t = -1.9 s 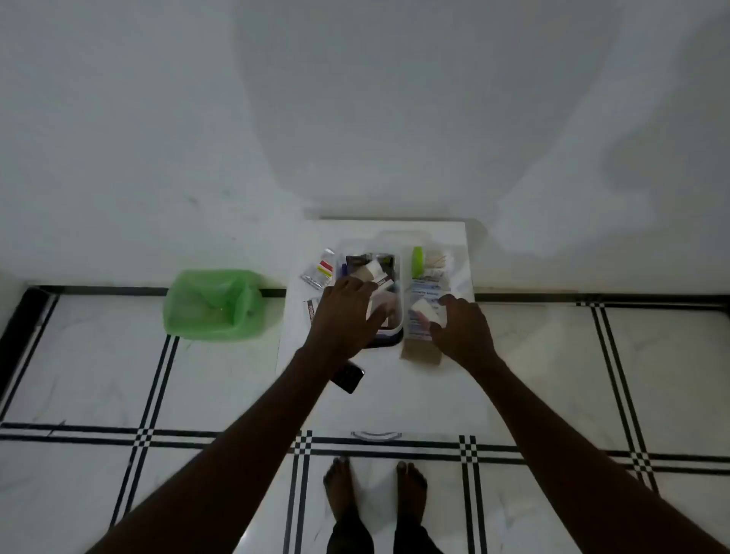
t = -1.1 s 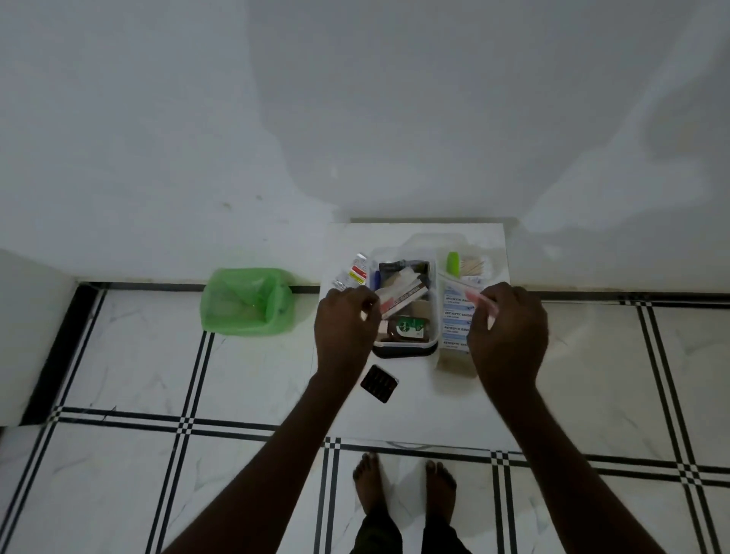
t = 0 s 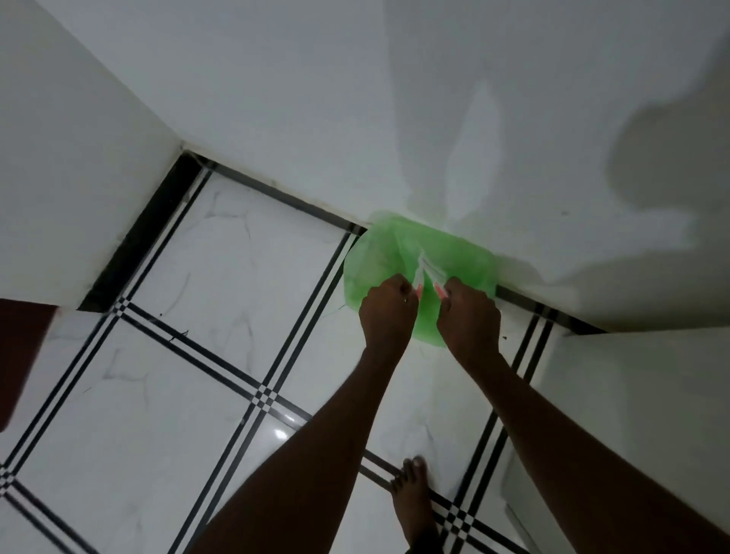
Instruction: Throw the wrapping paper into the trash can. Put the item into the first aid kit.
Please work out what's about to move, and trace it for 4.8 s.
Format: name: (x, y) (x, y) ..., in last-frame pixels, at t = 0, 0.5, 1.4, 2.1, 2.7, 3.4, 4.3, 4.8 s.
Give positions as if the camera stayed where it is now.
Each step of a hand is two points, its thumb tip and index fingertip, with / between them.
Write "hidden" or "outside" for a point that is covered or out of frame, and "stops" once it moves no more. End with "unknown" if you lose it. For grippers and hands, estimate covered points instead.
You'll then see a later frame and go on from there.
left hand: (420, 289)/(412, 296) (410, 308)/(410, 300) unknown

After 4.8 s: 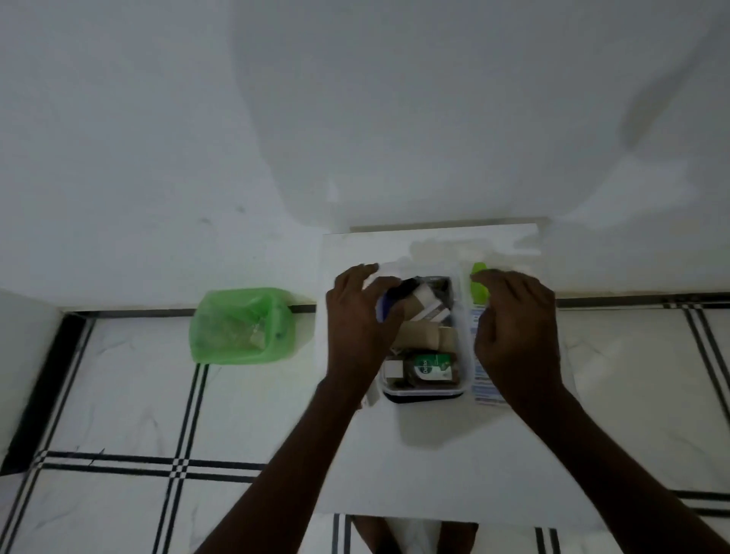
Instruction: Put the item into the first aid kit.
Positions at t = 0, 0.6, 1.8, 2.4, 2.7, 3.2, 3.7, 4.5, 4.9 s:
cotton swab jar with green cap: (485, 282) (491, 254) (407, 302) (407, 302) (407, 302) (407, 302) (407, 302) (407, 302) hidden
white ointment carton with red stripe: (368, 397) (359, 318) (442, 323) (447, 316) (443, 307) (446, 309) (448, 311) (448, 311) hidden
silver pill strip with red and yellow bands: (353, 293) (353, 293) (353, 293) (353, 293) (353, 293) (359, 291) (380, 303) (424, 354) hidden
sheet of adhesive bandages: (484, 360) (484, 360) (484, 360) (484, 360) (484, 360) (484, 360) (480, 347) (500, 352) (446, 323)
left hand: (401, 302)/(396, 281) (363, 307)/(361, 288) (428, 325)/(423, 297) (420, 346)/(396, 295) (419, 344)/(396, 295) (352, 308)/(333, 285) (379, 315)/(365, 295) (393, 329)/(385, 301) (419, 298)/(417, 286)
right hand: (491, 309)/(482, 278) (485, 283)/(495, 229) (451, 297)/(454, 285) (449, 323)/(461, 283) (442, 327)/(455, 278) (372, 319)/(387, 275) (492, 328)/(508, 304) (508, 340)/(520, 328) (461, 302)/(465, 276)

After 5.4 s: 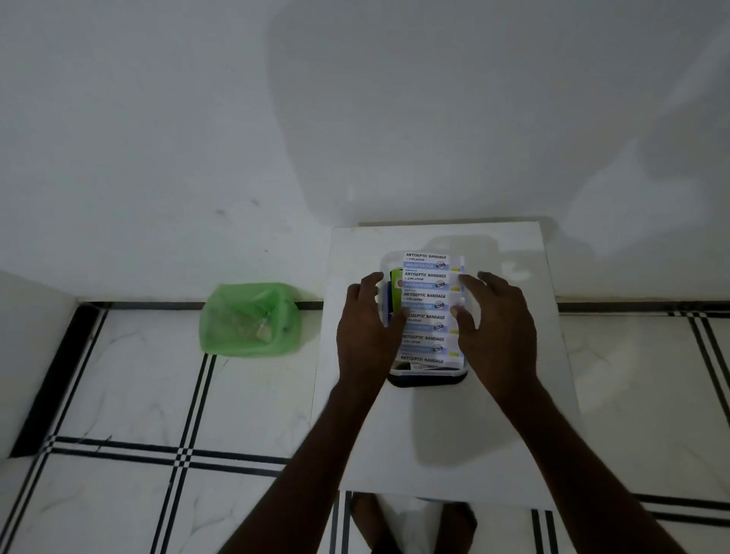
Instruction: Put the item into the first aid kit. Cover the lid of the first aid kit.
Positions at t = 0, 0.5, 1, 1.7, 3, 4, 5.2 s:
sheet of adhesive bandages: (431, 310) (411, 312) (411, 312) (411, 312) hidden hidden hidden
dark first aid lid: (428, 380) (433, 382) (504, 301) (451, 309) (427, 297) (429, 309) (433, 317)
clear plastic first aid box: (425, 321) (416, 317) (417, 310) (404, 313) (427, 348) (428, 327) (431, 322)
left hand: (407, 307)/(381, 275) (369, 311)/(374, 304) (379, 312)/(393, 302) (382, 308)/(382, 296) (385, 282)/(380, 298) (397, 356)/(389, 354) (394, 246)/(393, 273)
right hand: (456, 308)/(465, 279) (466, 335)/(473, 336) (509, 290)/(517, 271) (486, 303)/(495, 296) (461, 289)/(472, 289) (464, 356)/(464, 359) (454, 242)/(460, 271)

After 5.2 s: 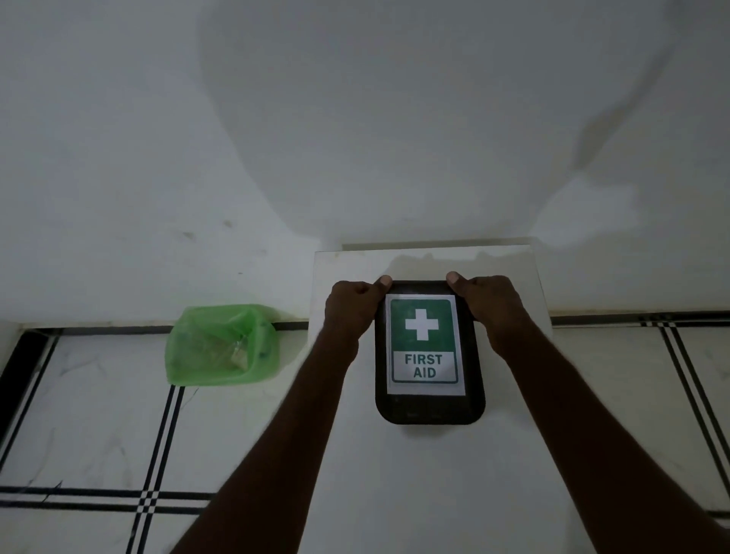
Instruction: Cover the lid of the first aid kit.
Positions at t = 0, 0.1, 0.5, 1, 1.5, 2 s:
dark first aid lid: (428, 351) (428, 352) (429, 358) (427, 364) (429, 342) (441, 288)
clear plastic first aid box: (428, 360) (428, 361) (429, 367) (427, 376) (429, 354) (440, 301)
left hand: (386, 276)/(384, 304) (383, 278)/(383, 304) (387, 334)/(376, 334) (396, 407)/(393, 383) (396, 385)/(398, 357) (411, 325)/(407, 306)
right hand: (449, 272)/(456, 302) (449, 274)/(450, 300) (461, 333)/(467, 338) (459, 401)/(462, 389) (463, 379)/(458, 373) (475, 320)/(469, 316)

